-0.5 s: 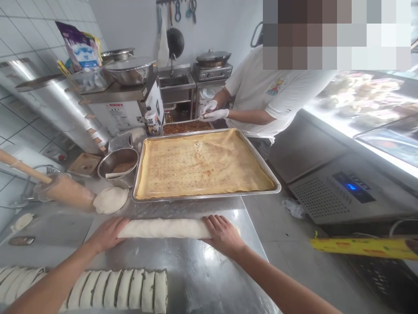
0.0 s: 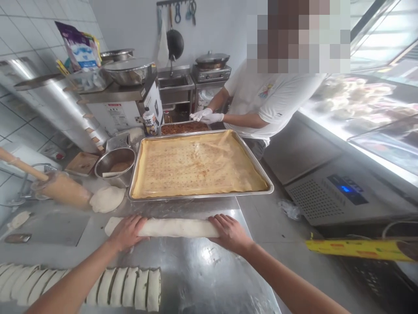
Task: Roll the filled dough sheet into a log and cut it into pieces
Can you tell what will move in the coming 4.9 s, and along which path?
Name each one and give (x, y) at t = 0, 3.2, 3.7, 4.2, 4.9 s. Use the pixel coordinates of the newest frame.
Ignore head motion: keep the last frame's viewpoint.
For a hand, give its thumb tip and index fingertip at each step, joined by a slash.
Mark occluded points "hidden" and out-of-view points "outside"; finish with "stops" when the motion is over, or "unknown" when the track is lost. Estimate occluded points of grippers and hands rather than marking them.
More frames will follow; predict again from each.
filled dough log: (171, 228) (142, 220) stops
small steel pot of brown filling: (116, 166) hidden hidden (102, 159) (108, 165)
round lump of dough: (107, 199) hidden (105, 199) (107, 200) (87, 222)

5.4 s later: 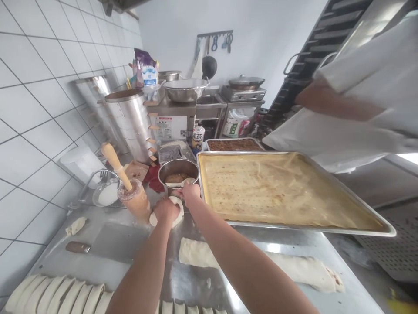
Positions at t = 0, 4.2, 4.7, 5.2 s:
filled dough log: (271, 264) (271, 264) (259, 270) (254, 262)
round lump of dough: (167, 213) (87, 227) stops
steel cleaver: (111, 242) hidden hidden (191, 242)
right hand: (185, 181)/(186, 183) (223, 306)/(217, 300) (199, 258)/(196, 246) (195, 254)/(191, 242)

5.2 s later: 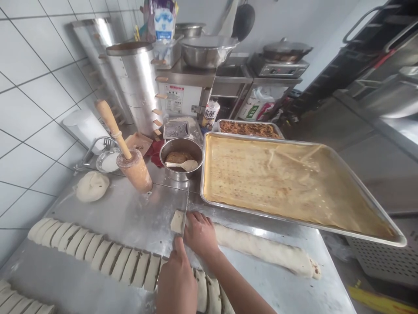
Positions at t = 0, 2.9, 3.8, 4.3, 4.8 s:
filled dough log: (243, 242) (260, 254) (250, 247) (252, 247) (256, 248)
steel cleaver: (185, 214) (209, 244) (211, 222) (211, 214) (222, 224)
large parchment-lined baking tray: (287, 183) (285, 164) (278, 164) stops
left hand: (181, 267)/(181, 238) (205, 292)/(200, 271) (210, 280)/(206, 252) (212, 259)/(206, 239) (226, 289)/(217, 256)
right hand: (187, 225)/(185, 214) (253, 179)/(248, 182) (212, 236)/(208, 223) (215, 239)/(213, 223) (223, 240)/(221, 227)

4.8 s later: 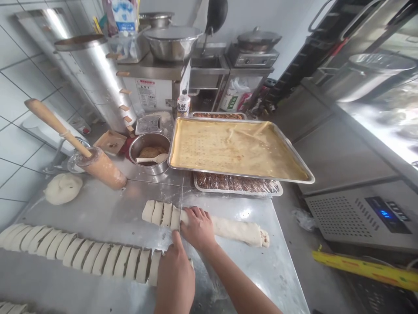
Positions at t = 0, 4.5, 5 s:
filled dough log: (210, 224) (202, 228) (206, 229)
steel cleaver: (181, 208) hidden (258, 238)
right hand: (184, 221)/(184, 210) (246, 243)/(244, 228) (259, 248)/(261, 230)

